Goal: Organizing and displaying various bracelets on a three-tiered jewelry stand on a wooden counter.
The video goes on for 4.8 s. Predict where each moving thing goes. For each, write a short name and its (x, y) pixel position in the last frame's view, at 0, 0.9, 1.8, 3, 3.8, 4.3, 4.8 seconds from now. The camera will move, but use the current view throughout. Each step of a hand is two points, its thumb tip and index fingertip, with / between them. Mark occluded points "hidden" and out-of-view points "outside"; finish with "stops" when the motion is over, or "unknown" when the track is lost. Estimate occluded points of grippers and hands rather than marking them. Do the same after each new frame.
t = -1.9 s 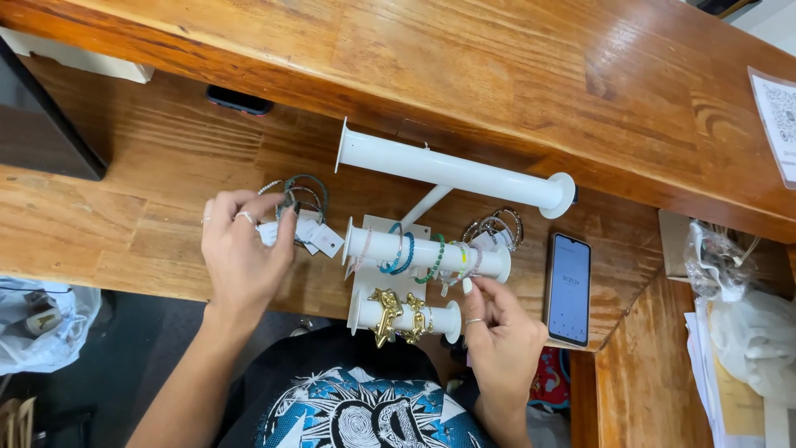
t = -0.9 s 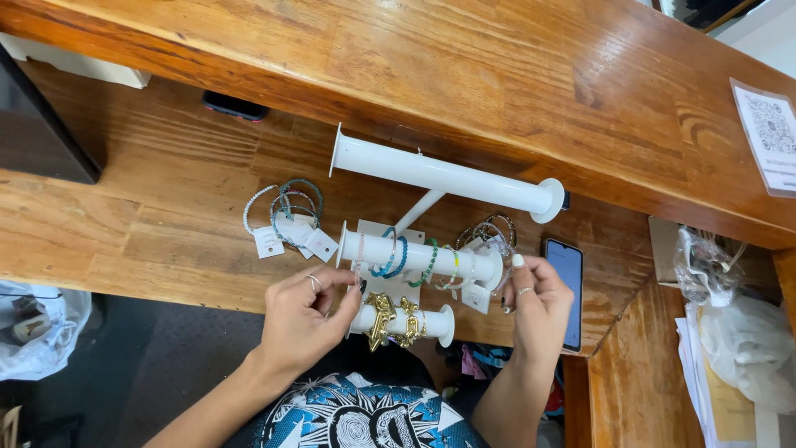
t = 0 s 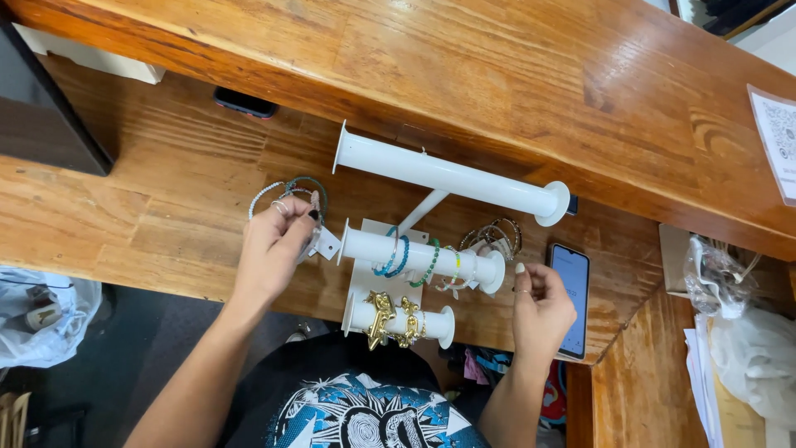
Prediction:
dark teal beaded bracelet: (402, 256) (402, 256) (402, 256) (402, 256) hidden hidden (360, 231)
light blue and silver bracelet: (391, 251) (391, 251) (390, 253) (298, 232) (307, 239) stops
clear beaded bracelet: (474, 269) (478, 271) (493, 265) (488, 244) hidden hidden hidden
yellow and white beaded bracelet: (458, 264) (458, 264) (458, 264) (462, 267) (519, 266) (502, 254) (498, 243)
left hand: (310, 221)/(319, 229) (355, 298)/(358, 283) (391, 285)/(372, 276) (293, 240)/(293, 249) (407, 273)/(417, 249) (395, 252)/(414, 229) (346, 237)/(333, 199)
right hand: (525, 273)/(524, 270) (464, 296)/(471, 286) (487, 286)/(479, 265) (459, 303)/(462, 284) (530, 282)/(525, 286) (506, 270)/(500, 263) (563, 272)/(568, 271)

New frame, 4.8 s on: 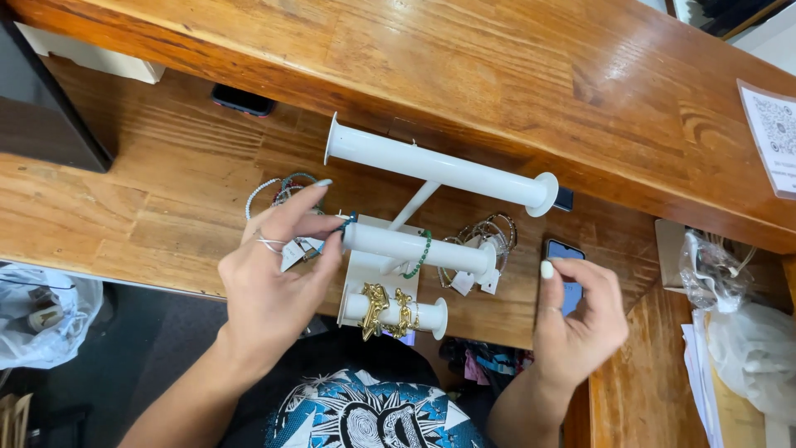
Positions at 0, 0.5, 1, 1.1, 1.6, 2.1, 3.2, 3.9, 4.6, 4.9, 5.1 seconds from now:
chunky gold rectangular-link bracelet: (373, 310) (373, 310) (373, 310) (373, 310) (373, 310) (377, 301) (316, 283) (288, 244) (273, 232) stops
gold knotted chain bracelet: (403, 312) (403, 312) (403, 312) (403, 312) (403, 312) (403, 312) (406, 314) (423, 319) (452, 289) (439, 276) (441, 279)
green beaded bracelet: (422, 254) (422, 263) (443, 268) (464, 266) (491, 284) (463, 265) hidden hidden hidden hidden hidden
dark teal beaded bracelet: (347, 223) (326, 231) (318, 227) (309, 222) (326, 219) stops
left hand: (333, 229)/(318, 190) (311, 223)/(272, 171) (312, 220)/(299, 180) (316, 217)/(298, 174) (379, 316)/(362, 290) (387, 323)/(387, 300) (312, 273)/(321, 264) (277, 215)/(277, 198) (321, 284)/(330, 277) (327, 283)/(339, 275) (327, 287)/(338, 277)
right hand: (549, 264)/(554, 263) (429, 253)/(430, 248) (456, 255)/(466, 260) (478, 255)/(483, 259) (513, 275)/(511, 278) (491, 259)/(483, 251) (411, 321)/(403, 316) (446, 323)/(444, 315) (475, 287)/(473, 284) (465, 265)/(468, 250) (474, 294)/(475, 285)

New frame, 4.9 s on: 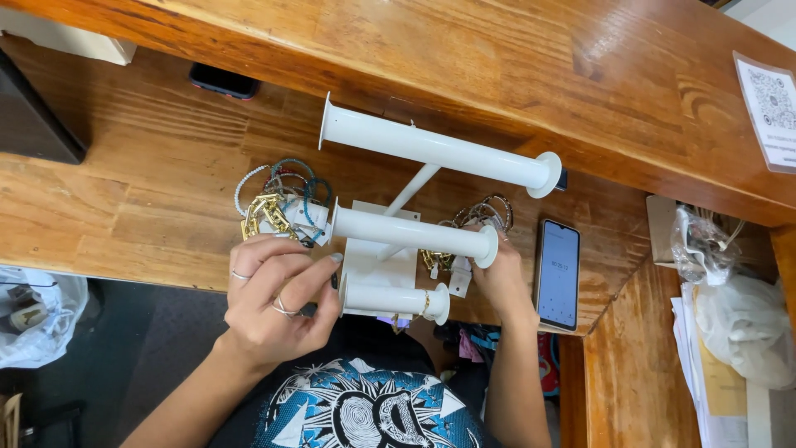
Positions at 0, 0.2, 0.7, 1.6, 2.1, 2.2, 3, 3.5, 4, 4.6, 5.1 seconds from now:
chunky gold rectangular-link bracelet: (266, 218) (266, 218) (266, 218) (281, 229) (286, 194) (289, 194) (325, 79) (343, 112) (365, 127) (383, 148) (379, 144)
thin gold bracelet: (425, 304) (425, 304) (431, 304) (452, 310) (466, 323) (471, 317) (470, 294) (466, 293) (468, 293) (492, 268) (521, 238)
left hand: (328, 270)/(340, 262) (328, 275)/(339, 264) (413, 371)/(394, 320) (278, 210)/(278, 191) (281, 184)/(273, 170) (278, 178)/(276, 165) (332, 67)/(323, 64) (370, 138)/(358, 116) (313, 178)/(392, 120) (375, 176)/(400, 110) (380, 271)/(383, 245)
right hand: (463, 246)/(465, 232) (474, 276)/(474, 266) (450, 293)/(443, 300) (464, 296)/(464, 306) (472, 310)/(464, 315) (475, 306)/(471, 312) (477, 274)/(474, 277) (462, 275)/(460, 278) (464, 272)/(464, 279) (456, 258)/(458, 258) (518, 233)/(524, 229)

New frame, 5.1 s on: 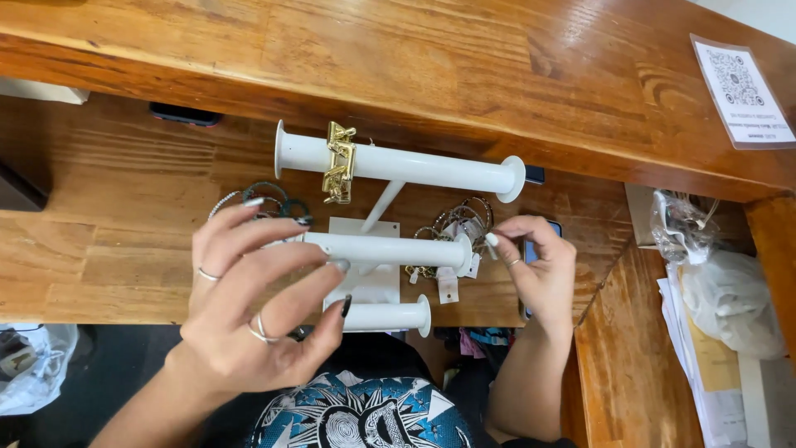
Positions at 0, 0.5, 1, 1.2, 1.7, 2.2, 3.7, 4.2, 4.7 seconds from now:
gold knotted chain bracelet: (422, 271) (422, 271) (422, 271) (422, 271) (422, 271) (422, 271) (422, 271) (486, 237) (562, 212)
thin gold bracelet: (488, 246) (533, 232) (519, 218) (527, 218) (535, 200) hidden (425, 181) stops
left hand: (339, 302)/(339, 275) (530, 246)/(507, 204) (512, 229)/(504, 208) (510, 221)/(509, 190) (518, 187)/(537, 159) (519, 199)/(520, 171) (445, 364)/(389, 343) (225, 234)/(225, 235) (287, 224)/(270, 219)
right hand: (492, 237)/(497, 233) (549, 211)/(556, 210) (555, 192)/(567, 184) (554, 186)/(569, 177) (564, 167)/(585, 165) (531, 158)/(537, 156) (438, 269)/(437, 238) (513, 217)/(520, 202) (580, 206)/(600, 182)

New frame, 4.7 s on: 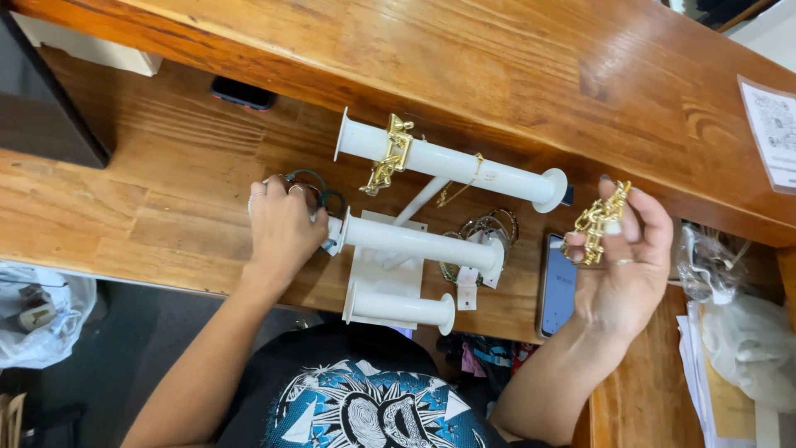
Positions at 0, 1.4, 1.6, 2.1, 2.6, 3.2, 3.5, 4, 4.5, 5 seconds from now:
gold knotted chain bracelet: (598, 223) (513, 189) stops
dark teal beaded bracelet: (331, 209) (353, 232) (359, 237) stops
light blue and silver bracelet: (311, 228) (311, 228) (311, 228) (311, 228) (311, 228) (311, 228) (311, 228) (318, 233) (317, 238) (326, 198)
lilac beaded bracelet: hidden hidden hidden (496, 241) (518, 237) (472, 255) (447, 248) (427, 247) stops
left hand: (319, 212)/(303, 205) (339, 240)/(354, 224) (350, 245)/(358, 219) (381, 273)/(393, 235) (278, 244)/(276, 226) (281, 223)/(271, 203) (302, 228)/(300, 211) (303, 231)/(298, 214) (294, 226)/(289, 227) (291, 198)/(289, 194)
right hand: (612, 224)/(635, 201) (564, 231)/(604, 200) (563, 241)/(598, 218) (485, 253)/(484, 246) (534, 248)/(532, 250) (476, 275)/(480, 276) (453, 274)/(454, 272) (462, 275)/(466, 275) (534, 261)/(535, 257) (482, 267)/(477, 247)

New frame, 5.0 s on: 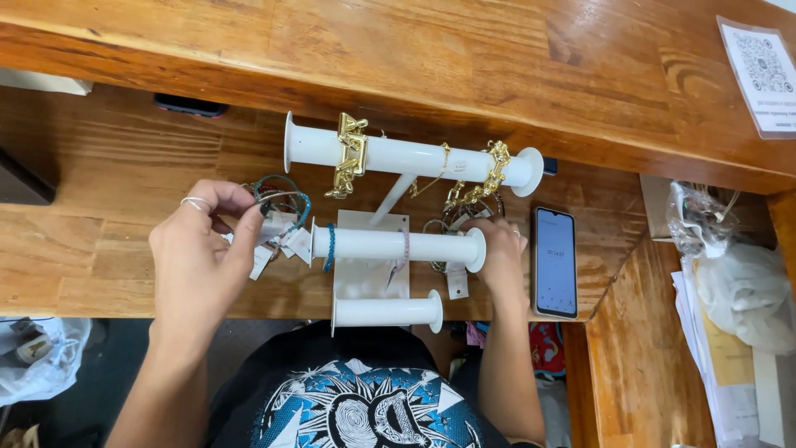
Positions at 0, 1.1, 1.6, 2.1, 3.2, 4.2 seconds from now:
green beaded bracelet: (439, 245) (499, 262) (431, 297) (403, 307) (398, 311) (398, 311)
light blue and silver bracelet: (284, 212) (349, 312) (347, 313) (354, 312) stops
white beaded bracelet: (234, 206) (234, 206) (234, 206) (233, 212) (284, 202) (238, 207)
left hand: (253, 210)/(250, 207) (339, 338)/(334, 331) (341, 335)/(339, 324) (248, 242)/(248, 234) (276, 222)/(276, 216) (317, 286)/(301, 273)
right hand: (470, 248)/(463, 228) (522, 259)/(525, 263) (446, 308)/(451, 315) (408, 329)/(414, 335) (478, 298)/(484, 296) (486, 225)/(480, 226)

